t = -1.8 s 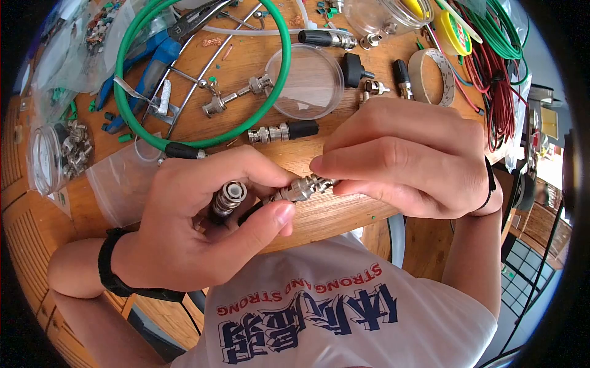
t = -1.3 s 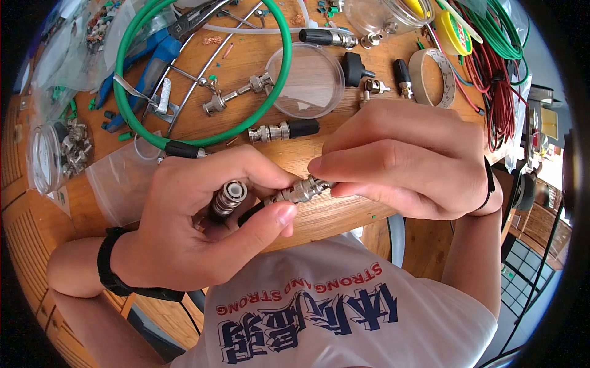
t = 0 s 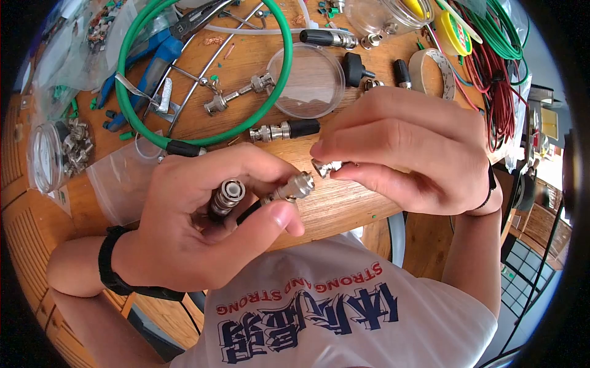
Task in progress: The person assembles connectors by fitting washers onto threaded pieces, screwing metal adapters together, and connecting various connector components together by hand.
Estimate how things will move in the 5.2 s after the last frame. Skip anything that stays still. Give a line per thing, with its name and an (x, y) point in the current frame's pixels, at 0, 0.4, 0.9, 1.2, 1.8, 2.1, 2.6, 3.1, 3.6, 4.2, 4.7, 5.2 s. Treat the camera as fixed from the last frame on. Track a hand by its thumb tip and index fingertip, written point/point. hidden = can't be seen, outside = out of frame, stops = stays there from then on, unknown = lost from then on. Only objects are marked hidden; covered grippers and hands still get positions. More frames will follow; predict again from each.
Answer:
black-booted BNC plug with threaded adapter: (280, 195) (288, 185) (289, 196) (294, 197) (295, 202) (295, 200) (297, 212) (282, 209) (284, 205) (282, 201) (283, 204) (285, 188)
silver BNC plug with black boot: (227, 197) (231, 198) (227, 208) (237, 204) (235, 207) (232, 204) (234, 211) (229, 204) stops
right-angle metal adapter with pin: (328, 167) (346, 157) (367, 173) (364, 164) (351, 184) (349, 183) (343, 202) (344, 168) (336, 191) (337, 186) (364, 76) (379, 59)
left hand: (266, 207)/(279, 190) (278, 199)/(288, 187) (292, 213)/(294, 184) (297, 219)/(292, 188) (295, 227)/(290, 190) (291, 224)/(287, 190) (285, 224)/(278, 211) (278, 219)/(277, 204) (278, 213)/(274, 206) (282, 208)/(280, 202) (269, 210)/(276, 205) (264, 200)/(271, 199)
right hand: (340, 182)/(337, 147) (349, 171)/(341, 136) (373, 176)/(347, 147) (350, 197)/(353, 135) (348, 214)/(343, 160) (348, 209)/(337, 160) (348, 201)/(328, 171) (350, 175)/(334, 144) (338, 199)/(337, 168) (340, 212)/(338, 165) (374, 91)/(370, 63) (391, 69)/(384, 46)

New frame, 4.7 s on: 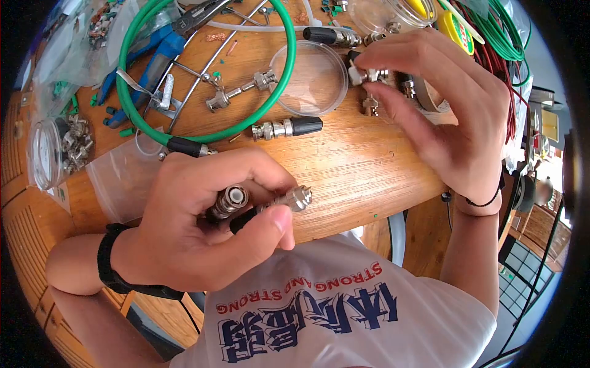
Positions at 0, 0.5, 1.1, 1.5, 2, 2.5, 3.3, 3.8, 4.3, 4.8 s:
black-booted BNC plug with threaded adapter: (284, 203) (287, 187) (284, 180) (289, 184) (296, 203) (290, 207) (295, 205) (294, 203) (300, 204) (294, 207)
silver BNC plug with black boot: (230, 201) (229, 201) (227, 198) (231, 198) (232, 202) (230, 208) (241, 209) (240, 204) (235, 207) (232, 205)
right-angle metal adapter with pin: (367, 75) (382, 58) (376, 58) stops
short straight silver BNC adapter: (374, 82) (374, 82) (381, 87) (377, 102) (356, 179) (343, 197) (339, 198) (357, 200) (365, 202) (353, 203)
left hand: (270, 209)/(277, 204) (265, 199)/(272, 198) (267, 191)/(277, 193) (269, 195)/(277, 192) (280, 218)/(279, 195) (284, 220)/(278, 206) (296, 215)/(289, 206) (301, 213)/(296, 203) (304, 221)/(301, 190) (305, 231)/(292, 195)
right hand: (377, 90)/(373, 62) (393, 68)/(387, 45) (398, 100)/(393, 78) (387, 111)/(388, 81) (355, 201)/(354, 159) (350, 216)/(354, 180) (359, 206)/(354, 185) (352, 210)/(356, 184) (367, 195)/(354, 177) (360, 219)/(361, 187)

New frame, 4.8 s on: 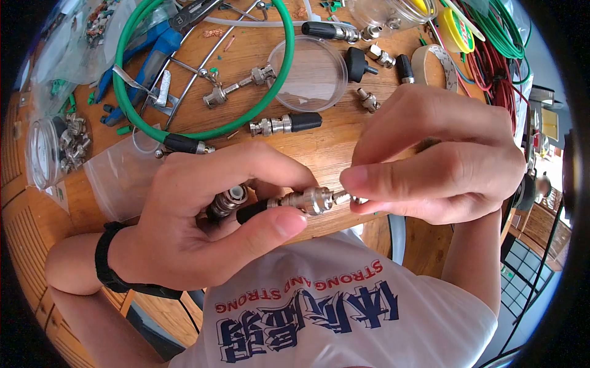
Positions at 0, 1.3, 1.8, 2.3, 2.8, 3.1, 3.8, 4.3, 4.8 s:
black-booted BNC plug with threaded adapter: (291, 201) (279, 208) (281, 207) (272, 224) (277, 221) (277, 222) (295, 206) (298, 204) (306, 185)
silver BNC plug with black boot: (229, 200) (231, 204) (234, 203) (236, 213) (242, 211) (243, 212) (266, 194) (269, 192) (268, 189)
short straight silver BNC adapter: (350, 197) (379, 51) (378, 53) (359, 50) stops
long double-ended silver BNC connector: (239, 86) (239, 86) (239, 86) (239, 86) (239, 86) (239, 86) (239, 86) (287, 87) (388, 94)
left hand: (302, 225)/(290, 190) (273, 212)/(266, 210) (274, 208)/(269, 210) (282, 231)/(271, 221) (279, 223)/(272, 224) (282, 226)/(276, 223) (300, 210)/(294, 209) (304, 206)/(299, 205) (302, 190)/(303, 186)
right hand: (359, 213)/(359, 180) (397, 61)/(393, 38) (392, 61)/(384, 36) (357, 140)/(354, 108) (355, 145)/(338, 101) (351, 143)/(328, 92) (322, 162)/(292, 91) (341, 160)/(317, 101) (389, 93)/(385, 52)

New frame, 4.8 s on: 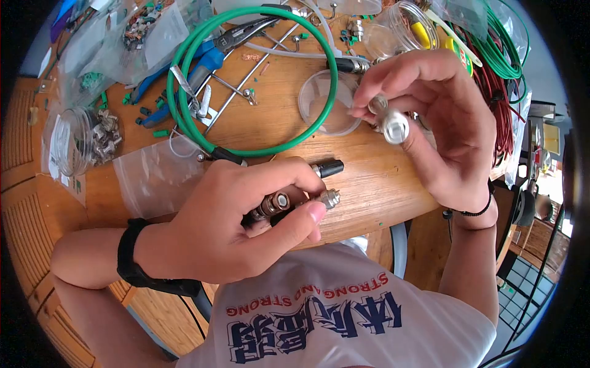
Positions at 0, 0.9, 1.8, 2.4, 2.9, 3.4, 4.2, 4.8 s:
black-booted BNC plug with threaded adapter: (309, 203) (308, 192) (303, 196) (302, 197) (289, 193) (290, 197) (300, 182) (302, 194)
silver BNC plug with black boot: (272, 205) (255, 197) (251, 200) (250, 200) (244, 198) (247, 202) (246, 195) (257, 199)
long double-ended silver BNC connector: (387, 118) (362, 163) (358, 178) (355, 182) (353, 187) (351, 186) (370, 134) (360, 131)
left hand: (305, 207)/(306, 204) (296, 203)/(301, 188) (301, 205)/(301, 192) (295, 208)/(301, 192) (296, 204)/(292, 193) (297, 201)/(286, 198) (291, 183)/(295, 191) (303, 204)/(298, 194)
right hand: (389, 117)/(386, 78) (358, 173)/(363, 151) (357, 187)/(362, 164) (355, 186)/(359, 167) (355, 187)/(363, 171) (350, 188)/(357, 168) (373, 154)/(381, 142) (366, 142)/(372, 125)

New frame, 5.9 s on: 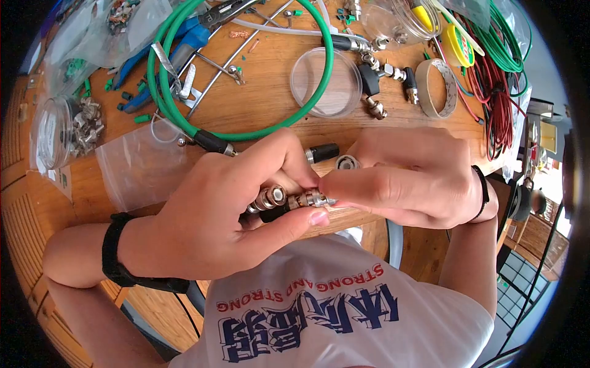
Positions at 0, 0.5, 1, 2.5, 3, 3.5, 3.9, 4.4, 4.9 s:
black-booted BNC plug with threaded adapter: (297, 201) (297, 200) (295, 199) (288, 188) (288, 190) (286, 192) (284, 192) stops
silver BNC plug with black boot: (267, 199) (268, 195) (262, 191) (246, 181) (249, 184) (248, 187) stops
long double-ended silver BNC connector: (347, 167) (348, 165) (346, 161) (361, 165) (347, 179) (345, 185) (340, 188) (340, 191) (355, 177)
left hand: (312, 214)/(287, 200) (321, 234)/(306, 198) (314, 223)/(296, 172) (283, 196)/(284, 170) (289, 198)/(290, 172) (290, 200)/(290, 177) (288, 199)/(286, 180) (293, 207)/(291, 186) (297, 206)/(296, 177)
right hand: (345, 209)/(333, 186) (348, 206)/(331, 190) (348, 201)/(331, 183) (356, 177)/(358, 146) (351, 187)/(346, 158) (351, 195)/(342, 161) (345, 193)/(338, 166) (350, 196)/(342, 170) (354, 192)/(344, 162)

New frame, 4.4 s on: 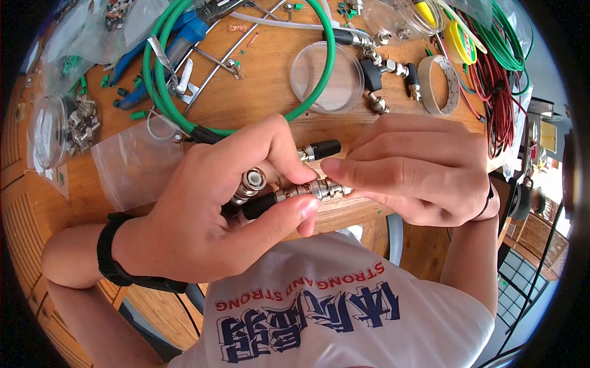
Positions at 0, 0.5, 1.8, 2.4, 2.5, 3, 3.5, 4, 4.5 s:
black-booted BNC plug with threaded adapter: (286, 193) (286, 194) (283, 192) (272, 186) (272, 190) (262, 184) (259, 174) stops
silver BNC plug with black boot: (249, 185) (249, 184) (246, 184) (241, 185) (244, 186) (233, 180) (229, 175) stops
long double-ended silver BNC connector: (344, 189) (359, 174) (368, 175) (345, 189) (342, 193) (344, 170) (328, 160) stops
left hand: (296, 204)/(294, 183) (301, 203)/(299, 174) (294, 201)/(293, 176) (290, 204)/(300, 171) (298, 215)/(305, 179) (292, 193)/(287, 173) (291, 179)/(282, 169) (291, 182)/(288, 166) (290, 184)/(284, 163)
right hand: (353, 194)/(346, 168) (357, 189)/(348, 159) (351, 198)/(344, 162) (345, 200)/(339, 172) (343, 204)/(335, 175) (356, 189)/(358, 156) (377, 143)/(357, 133) (357, 171)/(360, 141) (363, 162)/(369, 145)

